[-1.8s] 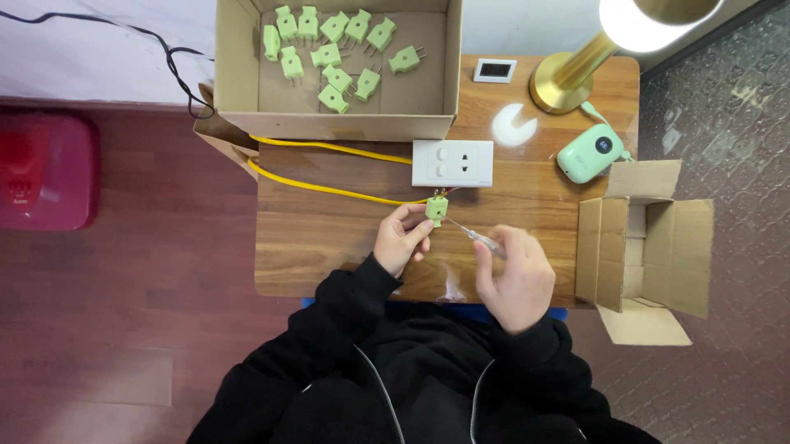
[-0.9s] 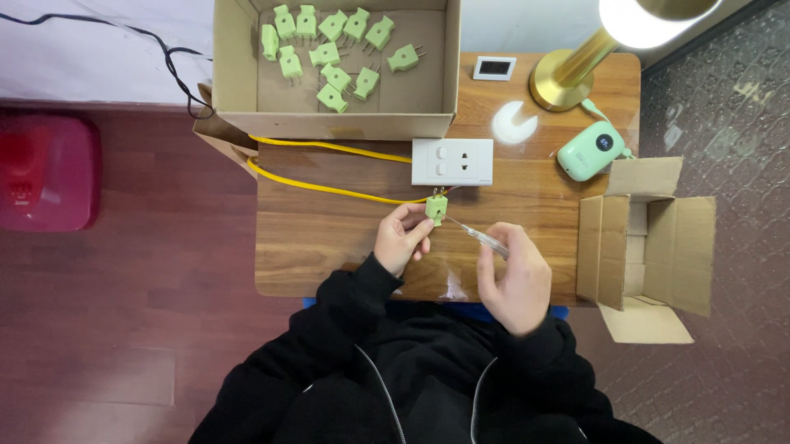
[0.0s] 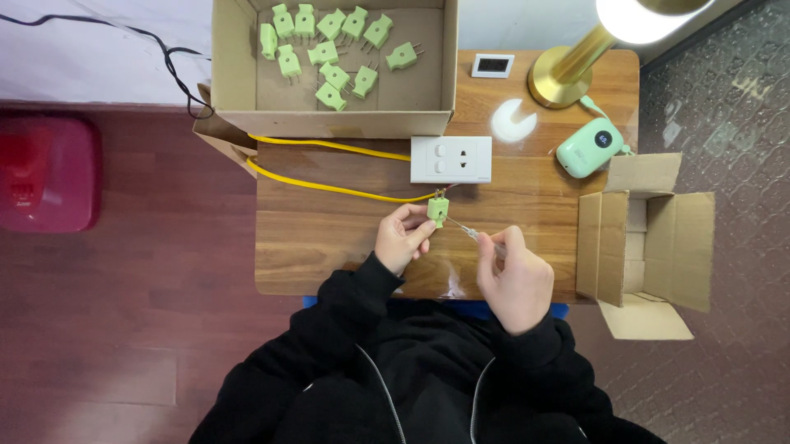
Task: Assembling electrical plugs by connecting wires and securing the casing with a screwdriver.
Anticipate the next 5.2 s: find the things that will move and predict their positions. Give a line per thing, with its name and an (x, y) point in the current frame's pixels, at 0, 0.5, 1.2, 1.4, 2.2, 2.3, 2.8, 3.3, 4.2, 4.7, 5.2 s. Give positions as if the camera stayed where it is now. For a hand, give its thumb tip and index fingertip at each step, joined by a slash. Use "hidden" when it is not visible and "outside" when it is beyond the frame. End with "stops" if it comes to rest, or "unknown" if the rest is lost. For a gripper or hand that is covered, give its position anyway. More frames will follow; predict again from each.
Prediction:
light green plug: (437, 210) (436, 210) (434, 205) (432, 203) (427, 201) (428, 202) (423, 209) (554, 181) (634, 211) (709, 240) (709, 240)
clear-handled screwdriver: (476, 234) (480, 230) (489, 234) (515, 224) (492, 208) (493, 207) (505, 162) stops
left hand: (435, 221)/(433, 210) (432, 221)/(431, 208) (431, 217)/(430, 205) (429, 215)/(428, 203) (427, 211)/(428, 200) (427, 211)/(428, 199) (417, 207)/(417, 199) (531, 186)/(541, 162) (568, 178)/(566, 185) (470, 151)/(476, 147) (389, 171)/(392, 161)
right hand: (480, 236)/(493, 250) (485, 243)/(489, 241) (496, 236)/(501, 236) (536, 230)/(539, 225) (508, 228)/(515, 219) (507, 228)/(515, 218) (503, 202)/(506, 195) (462, 180)/(463, 173) (456, 143)/(452, 141) (501, 150)/(498, 145) (505, 155)/(503, 149)

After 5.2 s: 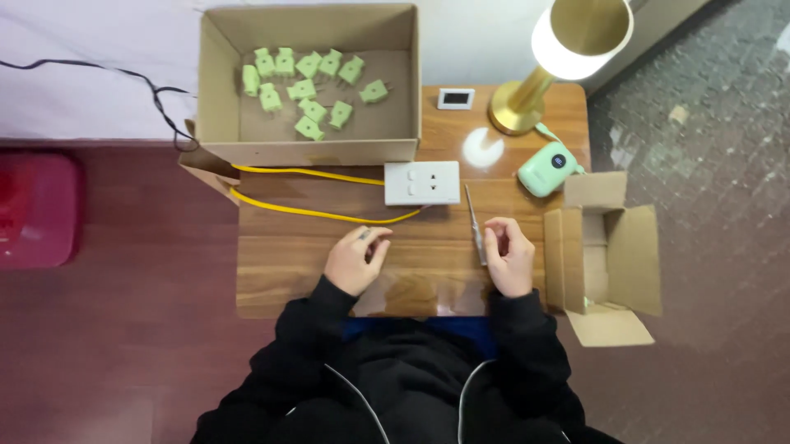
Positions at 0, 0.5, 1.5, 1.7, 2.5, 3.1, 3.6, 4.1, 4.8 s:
clear-handled screwdriver: (475, 228) (475, 228) (475, 228) (475, 228) (475, 228) (475, 228) (457, 264) stops
light green plug: (373, 91) (373, 91) (400, 111) (404, 130) (423, 277) (425, 281) stops
left hand: (388, 243)/(391, 235) (386, 202)/(393, 190) (397, 127)/(392, 109) (410, 145)/(401, 126) (422, 293)/(424, 288) (430, 290)/(423, 270) (432, 291)/(424, 274) outside outside
right hand: (489, 231)/(487, 226) (501, 248)/(499, 244) (496, 268)/(494, 262) (497, 269)/(496, 264) (498, 267)/(495, 263) (501, 272)/(501, 269) (485, 278)/(500, 283) (496, 275)/(507, 282) (494, 276)/(505, 283)

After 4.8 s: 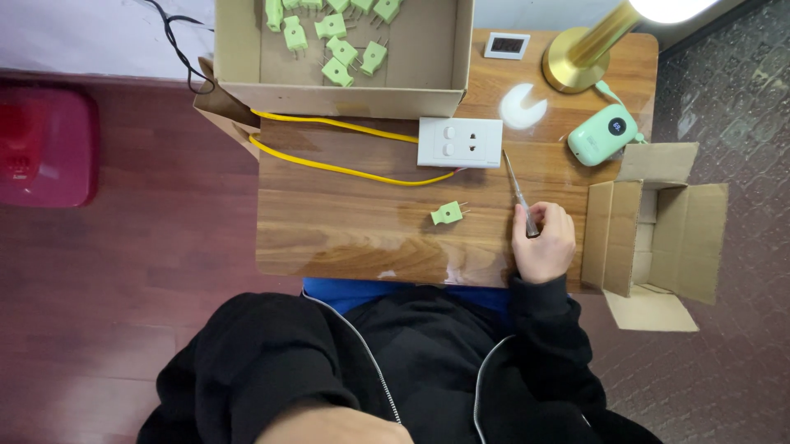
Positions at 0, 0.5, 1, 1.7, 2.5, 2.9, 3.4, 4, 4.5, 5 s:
clear-handled screwdriver: (520, 197) (520, 198) (543, 209) (475, 198) (466, 200) (468, 207) (465, 207) stops
left hand: outside outside/(436, 442) (445, 224)/(438, 197) (447, 220)/(440, 202) stops
right hand: (520, 206)/(532, 215) (519, 206)/(531, 213) (540, 203)/(550, 206) (472, 195)/(474, 185) (452, 195)/(460, 196) (469, 205)/(457, 202) (468, 206)/(461, 207) (469, 199)/(451, 197) (467, 198)/(449, 198) (461, 203)/(457, 202)

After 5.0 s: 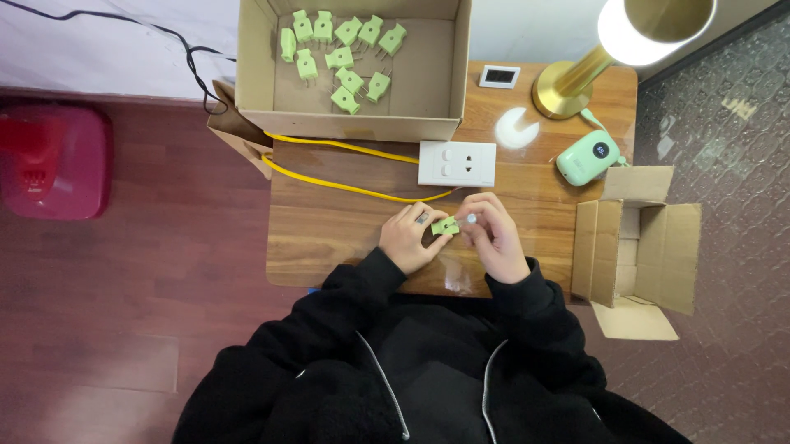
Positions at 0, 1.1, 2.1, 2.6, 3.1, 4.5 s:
right hand: (463, 220)/(459, 219) (459, 228)/(459, 222) (452, 235)/(469, 219) (472, 219)/(454, 211) (452, 233)/(467, 224) (450, 235)/(465, 225)

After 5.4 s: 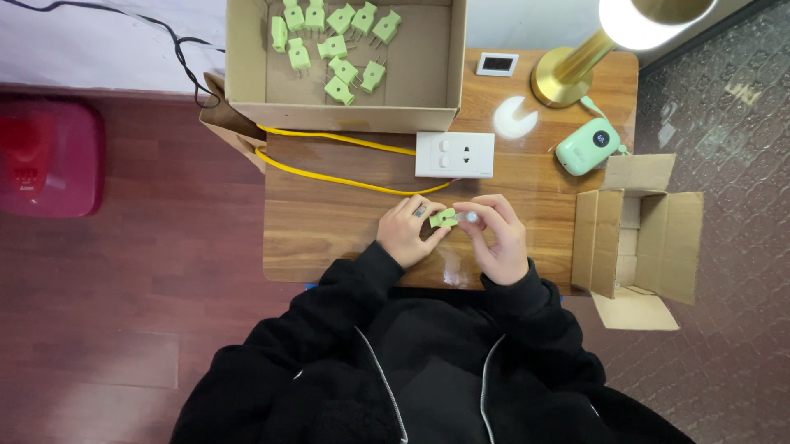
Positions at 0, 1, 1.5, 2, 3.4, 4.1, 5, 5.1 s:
clear-handled screwdriver: (463, 218) (527, 211) (526, 203) stops
light green plug cover: hidden hidden hidden hidden hidden (450, 230) (456, 212) (457, 211)
left hand: (447, 229)/(443, 211) (374, 391)/(331, 407) unknown
right hand: (458, 220)/(455, 205) (534, 229)/(537, 226) (512, 227)/(510, 219) (467, 228)/(463, 220) (462, 232)/(459, 217) (453, 243)/(454, 221) (464, 217)/(458, 211) (464, 217)/(460, 210)

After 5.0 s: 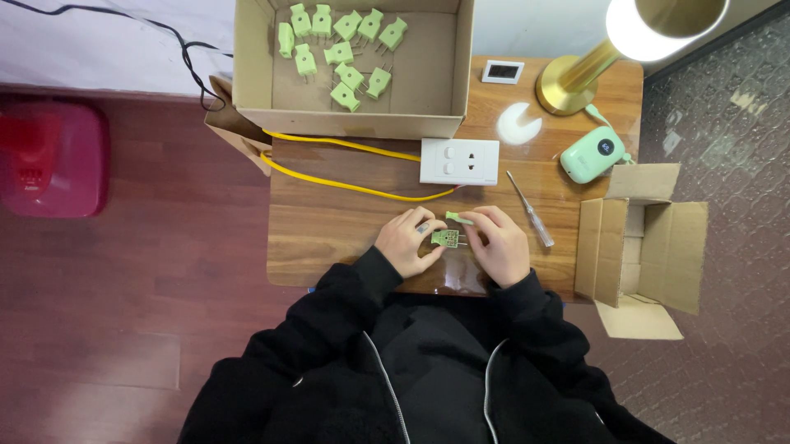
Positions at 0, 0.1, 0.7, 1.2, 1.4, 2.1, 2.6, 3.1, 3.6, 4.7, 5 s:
light green plug cover: (459, 218) (460, 217) (477, 211) stops
metal plug prong: (460, 234) (460, 234) (460, 234) (460, 234) (460, 231) (468, 222) stops
left hand: (443, 248)/(445, 227) (443, 248)/(445, 227) (445, 247)/(444, 228) (445, 246)/(444, 227) (445, 246)/(444, 227) (446, 245)/(444, 227) (446, 245)/(444, 227) (446, 245)/(444, 227) (446, 245)/(444, 226) (447, 245)/(446, 224) (435, 204)/(436, 201)
right hand: (468, 223)/(461, 217) (468, 223)/(463, 216) (477, 220)/(478, 211) (466, 232)/(464, 229) (463, 234)/(463, 234) (473, 226)/(476, 228) (479, 223)/(480, 224) (464, 241)/(464, 240) (467, 239)/(469, 237) (456, 244)/(456, 228) (456, 244)/(457, 227)

